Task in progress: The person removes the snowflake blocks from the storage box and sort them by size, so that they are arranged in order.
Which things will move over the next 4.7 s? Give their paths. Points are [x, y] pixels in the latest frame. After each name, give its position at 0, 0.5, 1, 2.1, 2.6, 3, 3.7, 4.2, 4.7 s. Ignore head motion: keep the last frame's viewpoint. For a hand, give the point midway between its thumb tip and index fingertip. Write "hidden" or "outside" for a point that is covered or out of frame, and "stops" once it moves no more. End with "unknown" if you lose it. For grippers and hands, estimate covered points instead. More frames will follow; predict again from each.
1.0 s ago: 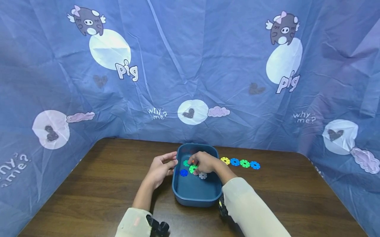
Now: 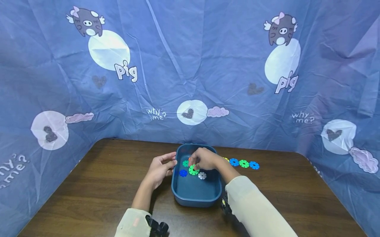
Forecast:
large light green snowflake block: [194, 170] [198, 161] [213, 153] [258, 157] [261, 163] [263, 166] stops
right hand: [190, 165] [194, 156] [209, 149] [254, 152] [259, 159] [261, 161] [263, 161] [258, 157] [241, 149]

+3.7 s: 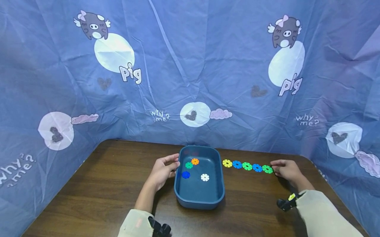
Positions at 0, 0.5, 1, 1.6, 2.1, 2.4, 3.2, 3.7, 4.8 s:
white snowflake block: [205, 177] [205, 177] [205, 177] [205, 177] [205, 177] [205, 177] [205, 177] [202, 177] [197, 176]
right hand: [266, 164] [262, 160] [244, 152] [224, 156] [210, 163] [205, 166] [201, 175] [199, 175] [193, 174]

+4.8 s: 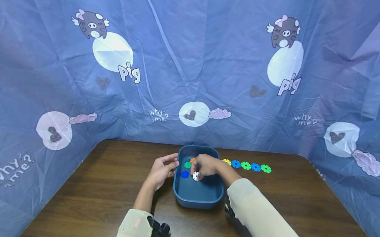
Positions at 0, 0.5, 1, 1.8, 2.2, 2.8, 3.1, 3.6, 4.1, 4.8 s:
white snowflake block: [196, 176] [195, 174] [204, 161] [251, 152] [269, 163] [277, 169] stops
right hand: [192, 174] [192, 168] [201, 156] [246, 148] [265, 159] [273, 166] [273, 166] [273, 166] [272, 163] [239, 145]

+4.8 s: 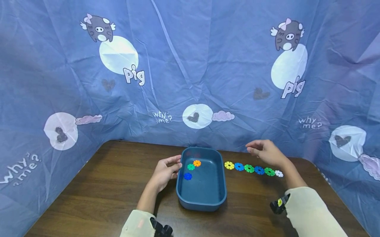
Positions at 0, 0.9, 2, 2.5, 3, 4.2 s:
orange snowflake block: [197, 163] [197, 163] hidden [199, 177] [198, 175] [198, 173]
dark blue snowflake block: [188, 176] [188, 176] [189, 180] [193, 187] stops
small teal green snowflake block: [191, 167] [191, 167] [191, 171] [193, 179] stops
right hand: [242, 148] [194, 162] [186, 178] [189, 180] [193, 172] [195, 172]

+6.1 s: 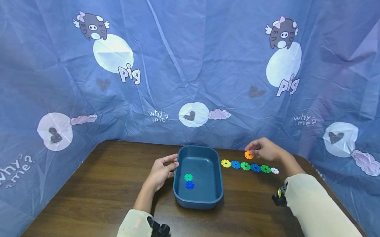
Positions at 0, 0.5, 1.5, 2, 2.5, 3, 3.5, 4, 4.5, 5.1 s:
orange snowflake block: [249, 155] [271, 164] [286, 171] [283, 171] stops
right hand: [243, 151] [265, 161] [283, 167] [282, 167] [282, 168] [271, 159] [246, 152] [223, 157] [203, 167] [192, 176]

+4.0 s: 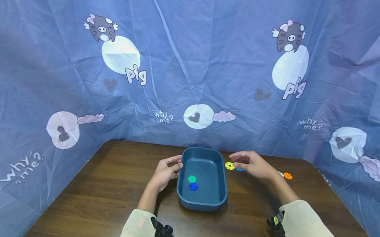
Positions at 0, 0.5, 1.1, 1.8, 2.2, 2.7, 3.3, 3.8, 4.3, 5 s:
dark blue snowflake block: [194, 187] [194, 187] [194, 187] [193, 187] [194, 188] [195, 188] [194, 188] [194, 188] [196, 181] [218, 161]
right hand: [227, 160] [208, 168] [196, 178] [189, 184] [190, 185] [191, 185] [190, 186] [190, 183] [193, 175] [214, 157]

